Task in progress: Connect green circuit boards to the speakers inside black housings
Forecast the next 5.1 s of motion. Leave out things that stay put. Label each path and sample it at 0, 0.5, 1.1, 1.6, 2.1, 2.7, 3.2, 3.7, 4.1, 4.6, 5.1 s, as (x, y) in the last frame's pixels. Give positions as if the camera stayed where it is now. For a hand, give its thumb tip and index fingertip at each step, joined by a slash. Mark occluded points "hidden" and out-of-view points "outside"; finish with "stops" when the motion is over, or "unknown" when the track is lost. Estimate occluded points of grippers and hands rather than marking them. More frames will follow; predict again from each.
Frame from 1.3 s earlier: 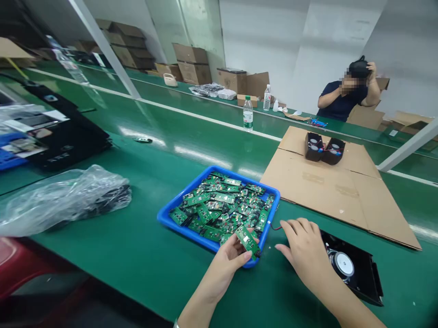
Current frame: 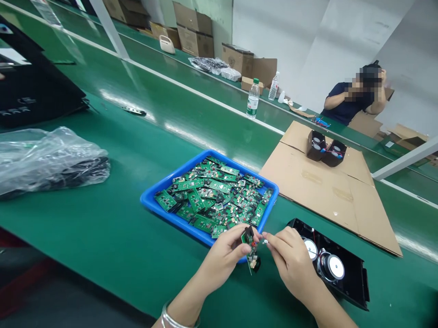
green circuit board: (250, 249) (258, 251) (263, 251) (269, 249) (278, 258) (312, 259) (311, 255) (311, 259) (310, 257) (303, 255) (316, 255)
left hand: (260, 246)/(262, 244) (269, 238)/(258, 255) (271, 238)/(259, 254) (277, 263)/(272, 272) (284, 272)/(281, 264) (322, 266)/(316, 255) (320, 264)/(316, 258) (320, 266)/(324, 265) (316, 264)/(319, 258) (311, 262)/(309, 262) (324, 263)/(322, 263)
right hand: (270, 242)/(259, 237) (268, 246)/(264, 244) (274, 246)/(268, 246) (279, 254)/(275, 259) (301, 262)/(292, 259) (326, 254)/(320, 257) (321, 262)/(317, 265) (321, 258)/(314, 257) (319, 257)/(313, 254) (315, 235)/(310, 239) (331, 267)/(320, 272)

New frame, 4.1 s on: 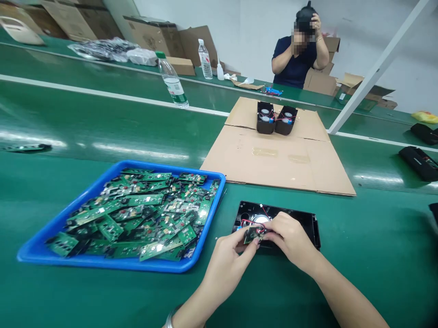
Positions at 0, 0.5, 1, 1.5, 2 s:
green circuit board: (255, 234) (247, 235) (262, 230) stops
left hand: (259, 240)/(267, 231) (253, 240)/(256, 239) (269, 234)/(272, 233) (270, 236)/(272, 234) (268, 235)/(272, 240)
right hand: (263, 231)/(260, 230) (268, 208)/(264, 214) (278, 235)/(273, 242) (278, 232)/(277, 242) (277, 235)/(274, 245)

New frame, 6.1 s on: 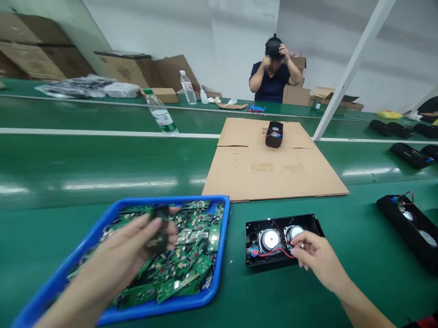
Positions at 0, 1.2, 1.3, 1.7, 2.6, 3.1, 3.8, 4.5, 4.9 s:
green circuit board: (158, 230) (231, 244) (232, 245) (242, 253) (248, 260) (248, 266) (279, 258) (272, 242) (273, 243)
left hand: (180, 229)/(186, 224) (244, 250)/(239, 235) (247, 252)/(242, 237) (257, 265)/(251, 241) (263, 270)/(260, 261) (262, 276)/(258, 264) (279, 259)/(277, 253) (275, 239)/(277, 236) (275, 239)/(278, 239)
right hand: (287, 252)/(289, 250) (264, 228)/(253, 223) (263, 230)/(253, 230) (256, 249)/(248, 256) (258, 253)/(252, 261) (257, 259)/(253, 268) (303, 250)/(300, 260) (285, 235)/(279, 238) (284, 237)/(282, 242)

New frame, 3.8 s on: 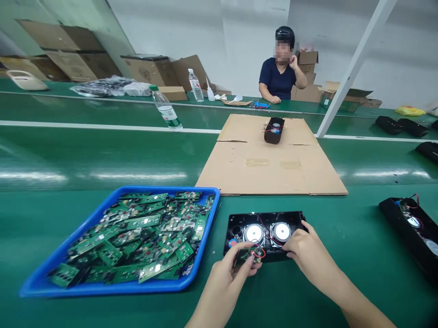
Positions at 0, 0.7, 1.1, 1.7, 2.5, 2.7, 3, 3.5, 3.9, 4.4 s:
green circuit board: (255, 255) (252, 238) (252, 239) (253, 237) (252, 242) (248, 241) (243, 240) (249, 236) (253, 237) (253, 239)
left hand: (253, 255)/(255, 249) (254, 235)/(258, 233) (254, 235)/(258, 236) (253, 235)/(257, 240) (254, 244)/(260, 248) (251, 240)/(255, 243) (247, 238)/(253, 235) (251, 237)/(254, 237) (253, 239)/(253, 243) (255, 240)/(257, 245)
right hand: (288, 249)/(283, 260) (268, 232)/(262, 235) (264, 234)/(263, 239) (265, 233)/(263, 241) (261, 236)/(257, 240) (263, 231)/(258, 234) (265, 218)/(259, 213) (264, 236)/(260, 241) (264, 238)/(262, 242) (264, 240)/(263, 246)

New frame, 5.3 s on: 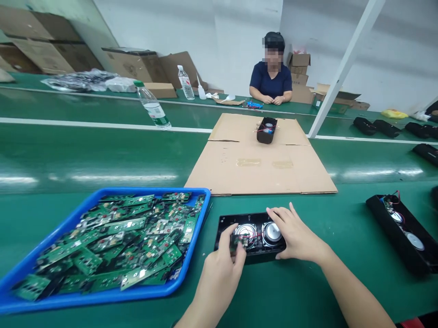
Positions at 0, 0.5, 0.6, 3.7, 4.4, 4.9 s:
black speaker housing: (253, 237) (280, 234) (295, 233) (360, 238) stops
black speaker housing: (267, 130) (267, 130) (267, 130) (267, 130) (282, 251) (271, 258)
green circuit board: (240, 241) (262, 240) (280, 239) (346, 225) stops
left hand: (240, 242)/(239, 226) (267, 239)/(261, 219) (283, 244)/(277, 219) (169, 236)/(175, 229) unknown
right hand: (279, 260)/(265, 211) (298, 251)/(297, 220) (311, 251)/(315, 220) unknown

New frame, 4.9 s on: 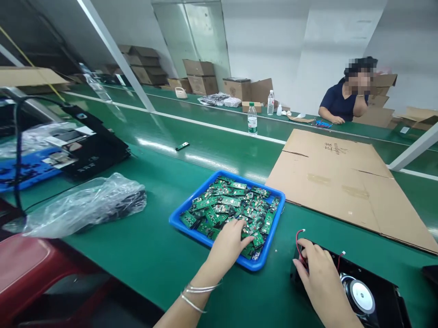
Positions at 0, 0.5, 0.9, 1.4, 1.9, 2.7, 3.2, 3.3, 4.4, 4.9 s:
green circuit board: hidden (266, 231) (292, 243) (296, 257) (302, 265) (316, 303) (327, 285) (328, 285) (327, 294) (326, 289)
left hand: (251, 235)/(251, 230) (272, 237)/(261, 232) (290, 244)/(295, 242) (301, 272)/(299, 250) (304, 277)/(309, 257) (329, 317)/(322, 302) (336, 293)/(333, 280) (338, 294)/(336, 281) (337, 296)/(346, 288) (335, 294)/(329, 284)
right hand: (296, 254)/(298, 247) (313, 245)/(308, 243) (310, 255)/(304, 259) (311, 253)/(304, 261) (311, 256)/(310, 273) (347, 300)/(341, 309) (345, 292)/(335, 296) (342, 291)/(334, 297) (341, 288)/(331, 283) (354, 282)/(351, 280)

